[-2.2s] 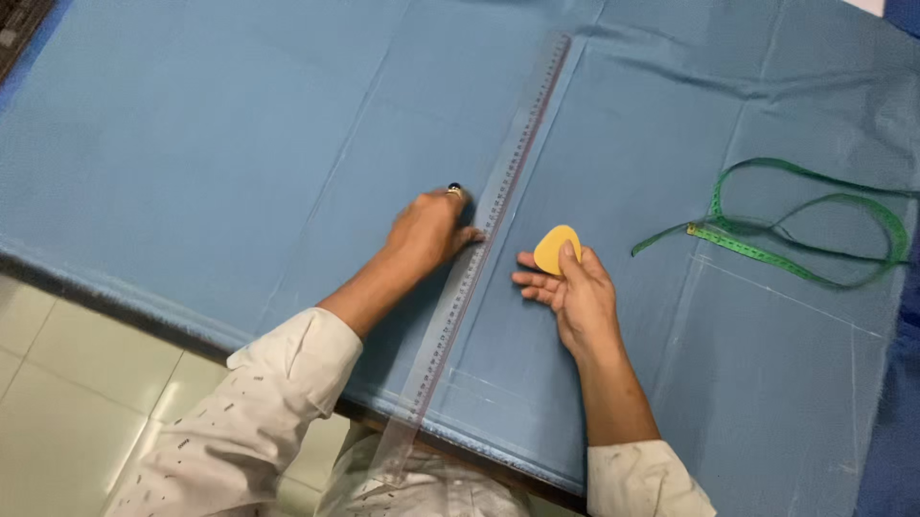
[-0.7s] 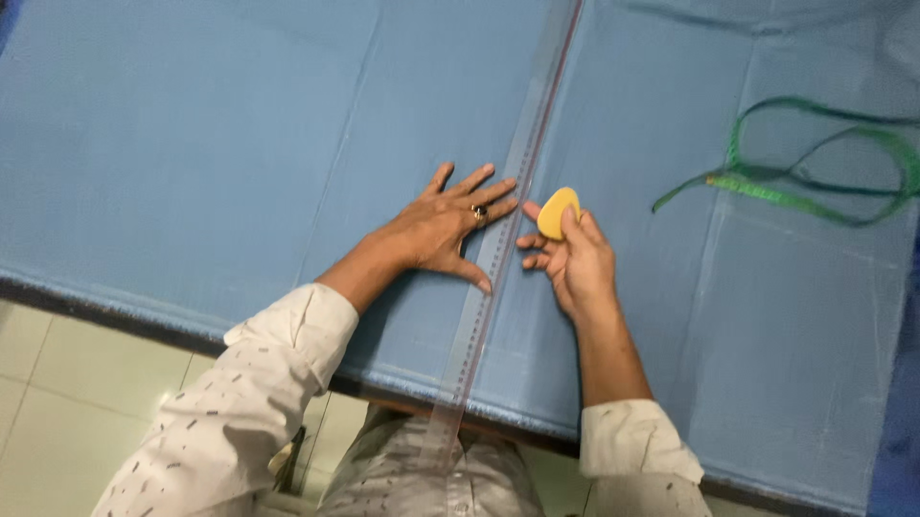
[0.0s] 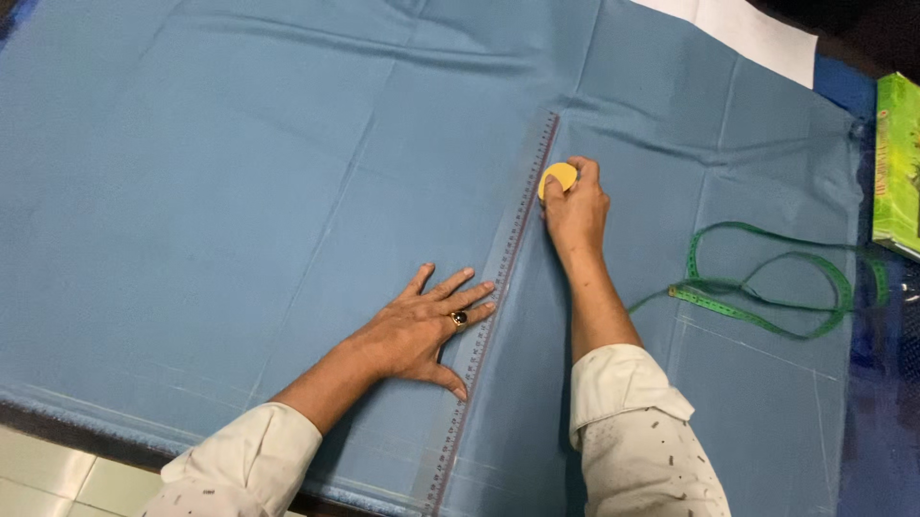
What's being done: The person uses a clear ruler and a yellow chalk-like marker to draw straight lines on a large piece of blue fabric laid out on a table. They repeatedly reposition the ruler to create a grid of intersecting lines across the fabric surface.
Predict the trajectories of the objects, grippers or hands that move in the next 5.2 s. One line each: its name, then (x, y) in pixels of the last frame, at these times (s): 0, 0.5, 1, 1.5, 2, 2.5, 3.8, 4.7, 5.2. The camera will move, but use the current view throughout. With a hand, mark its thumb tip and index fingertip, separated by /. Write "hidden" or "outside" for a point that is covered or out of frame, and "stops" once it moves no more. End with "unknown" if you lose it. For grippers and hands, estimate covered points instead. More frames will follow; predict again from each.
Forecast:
clear plastic ruler: (482, 309) (478, 321) (404, 324) (376, 311) (402, 340) (480, 374) (478, 432) (487, 457) (441, 474)
yellow tailor's chalk: (556, 181) (507, 332) outside (588, 390) (697, 255) (804, 287) (844, 406) (827, 298) (563, 397)
green measuring tape: (762, 283) (762, 283) (762, 283) (762, 283) (794, 278) (820, 247) stops
left hand: (463, 405)/(494, 308) (463, 402)/(492, 305) (410, 365)/(436, 286) (367, 337)/(346, 313) (381, 363)/(373, 342) (452, 408)/(458, 380) (459, 451)/(460, 420) (476, 505)/(454, 470) outside/(408, 505)
right hand: (554, 180)/(572, 164) (495, 345)/(508, 324) outside/(530, 506) (587, 396)/(581, 383) (700, 261)/(697, 246) (805, 289)/(801, 281) (842, 405)/(840, 404) (832, 301)/(827, 290) (564, 402)/(557, 401)

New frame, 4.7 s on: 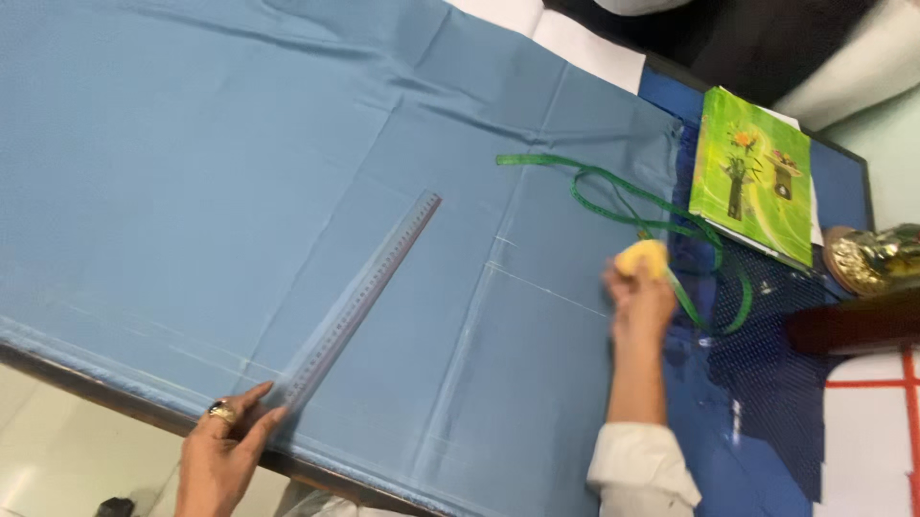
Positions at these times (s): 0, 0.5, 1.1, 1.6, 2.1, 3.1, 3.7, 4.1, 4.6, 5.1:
clear plastic ruler: (305, 376) (262, 393) (207, 365) (221, 373) (214, 379) (233, 361) (223, 366) (225, 371) stops
yellow tailor's chalk: (641, 260) (373, 317) (291, 283) (280, 283) (284, 290) (295, 280) (292, 285) stops
left hand: (280, 415)/(269, 385) (259, 451)/(222, 418) (198, 409)/(176, 371) (214, 420)/(195, 379) (218, 424)/(202, 388) (227, 409)/(215, 379) (233, 394)/(209, 370) (234, 396)/(212, 376) (239, 385)/(217, 366) (238, 382)/(219, 365)
right hand: (641, 260)/(644, 255) (369, 318)/(370, 323) (291, 290)/(302, 291) (278, 291)/(282, 280) (281, 297)/(282, 284) (294, 288)/(296, 274) (290, 292)/(292, 274) (293, 287)/(292, 267) (278, 287)/(288, 286) (284, 288)/(293, 286)

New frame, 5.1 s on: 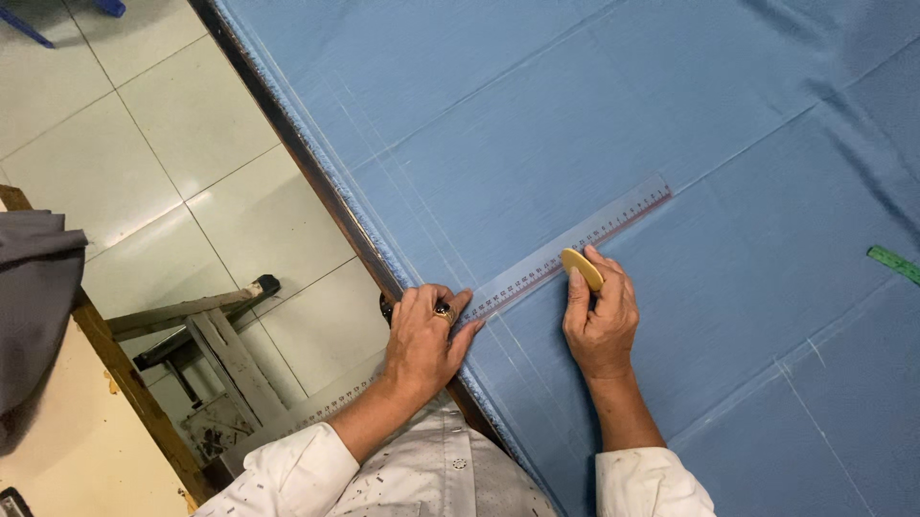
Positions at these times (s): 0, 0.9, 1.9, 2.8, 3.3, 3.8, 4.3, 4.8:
clear plastic ruler: (471, 309) (491, 293) (499, 289) (489, 303) (506, 294) (515, 287) (513, 282) (516, 278)
yellow tailor's chalk: (581, 269) (587, 264) (687, 194) (708, 243) (638, 249) (643, 243) stops
left hand: (480, 323)/(469, 294) (501, 291)/(499, 269) (627, 215)/(633, 221) (638, 217)/(639, 219) (614, 233)/(631, 220) (620, 225)/(651, 205) stops
right hand: (576, 269)/(583, 271) (581, 266)/(590, 267) (682, 198)/(686, 204) (698, 251)/(714, 275) (637, 252)/(643, 252) stops

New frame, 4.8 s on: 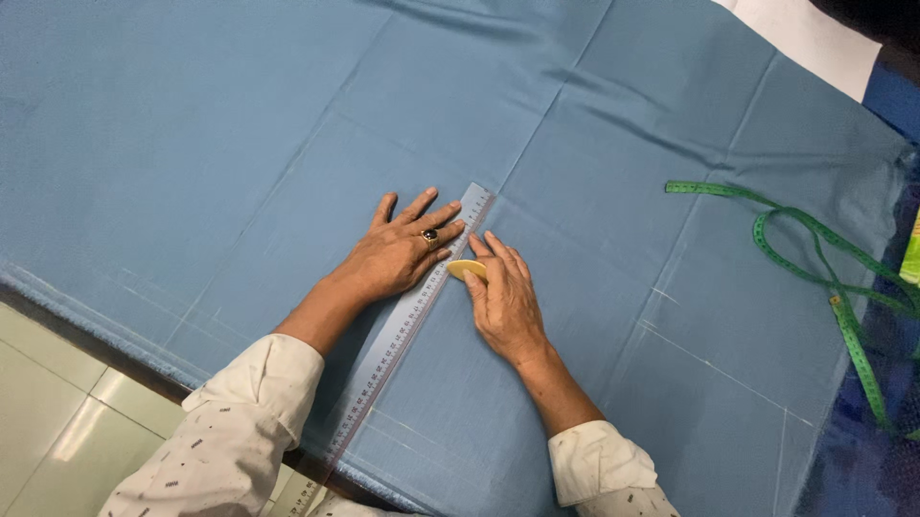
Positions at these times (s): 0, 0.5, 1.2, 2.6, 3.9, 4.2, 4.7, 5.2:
clear plastic ruler: (381, 352) (381, 355) (384, 354) (360, 385) (144, 301) (103, 211) (89, 109) (178, 166)
yellow tailor's chalk: (466, 269) (469, 268) (508, 216) (502, 415) (387, 422) (269, 382) (321, 382) (381, 404)
left hand: (448, 253)/(466, 226) (451, 251)/(467, 224) (451, 250)/(465, 227) (369, 412)/(348, 375) (127, 315)/(137, 286) (79, 217)/(89, 193) (73, 117)/(86, 97) (125, 102)/(112, 71)
right hand: (465, 275)/(471, 272) (467, 274)/(474, 270) (508, 226)/(522, 222) (503, 423)/(502, 412) (388, 428)/(390, 428) (260, 388)/(265, 379) (320, 385)/(318, 382) (377, 417)/(388, 406)

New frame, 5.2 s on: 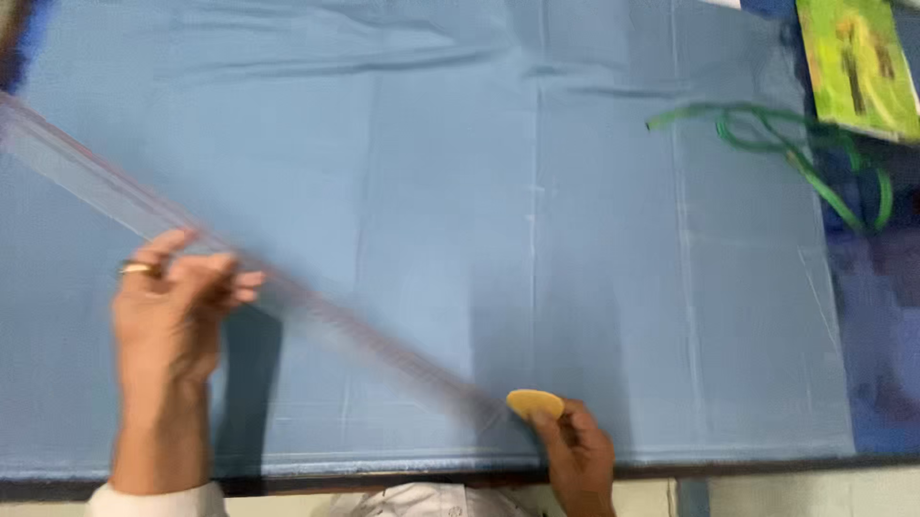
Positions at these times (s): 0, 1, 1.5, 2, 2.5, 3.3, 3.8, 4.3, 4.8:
clear plastic ruler: (280, 294) (555, 237) (560, 216) (554, 211) (560, 211) (551, 209) (556, 207) (556, 208) (561, 212)
yellow tailor's chalk: (535, 405) (713, 225) (697, 245) (691, 247) (686, 245) (688, 236) (590, 186) (649, 196) (721, 230)
left hand: (222, 259)/(183, 238) (488, 238)/(469, 258) (555, 256)/(536, 219) (555, 252)/(535, 217) (555, 244)/(536, 212) (564, 245)/(531, 215) (590, 248)/(565, 213) (587, 246)/(563, 212) (347, 192)/(318, 193)
right hand: (541, 415)/(539, 404) (716, 228)/(714, 230) (703, 249)/(697, 233) (691, 246)/(691, 239) (689, 247)/(690, 238) (692, 237)/(690, 239) (590, 187)/(588, 185) (652, 195)/(650, 195) (727, 233)/(728, 234)

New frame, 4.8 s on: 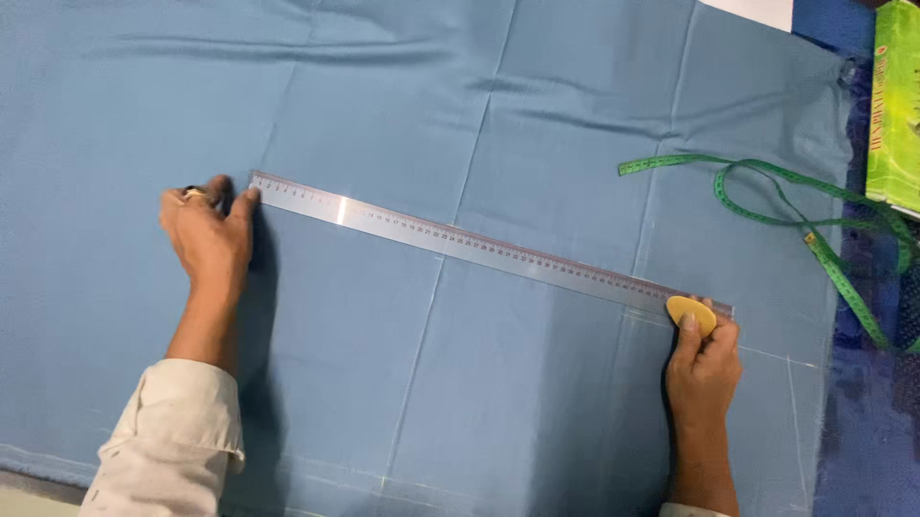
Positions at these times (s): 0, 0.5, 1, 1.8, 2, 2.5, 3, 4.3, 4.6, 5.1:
clear plastic ruler: (489, 254) (424, 268) (393, 255) (400, 245) (418, 245) (413, 246) (407, 244) (374, 217) (363, 211) (341, 199)
yellow tailor's chalk: (690, 313) (650, 331) (672, 275) (661, 274) (659, 275) (652, 274) (622, 269) (568, 257) (543, 249) (516, 239)
left hand: (249, 189)/(222, 185) (282, 221)/(273, 224) (305, 228)/(279, 225) (297, 215)/(263, 212) (295, 203)/(258, 204) (294, 203)/(259, 201) (297, 203)/(265, 197) (239, 158)/(204, 150) (233, 150)/(197, 142) (193, 131)/(159, 124)
right hand: (693, 319)/(700, 318) (653, 340)/(658, 324) (678, 282)/(672, 273) (669, 279)/(663, 272) (668, 281)/(661, 272) (662, 278)/(654, 271) (630, 276)/(625, 267) (575, 263)/(570, 253) (551, 258)/(547, 246) (523, 247)/(522, 235)

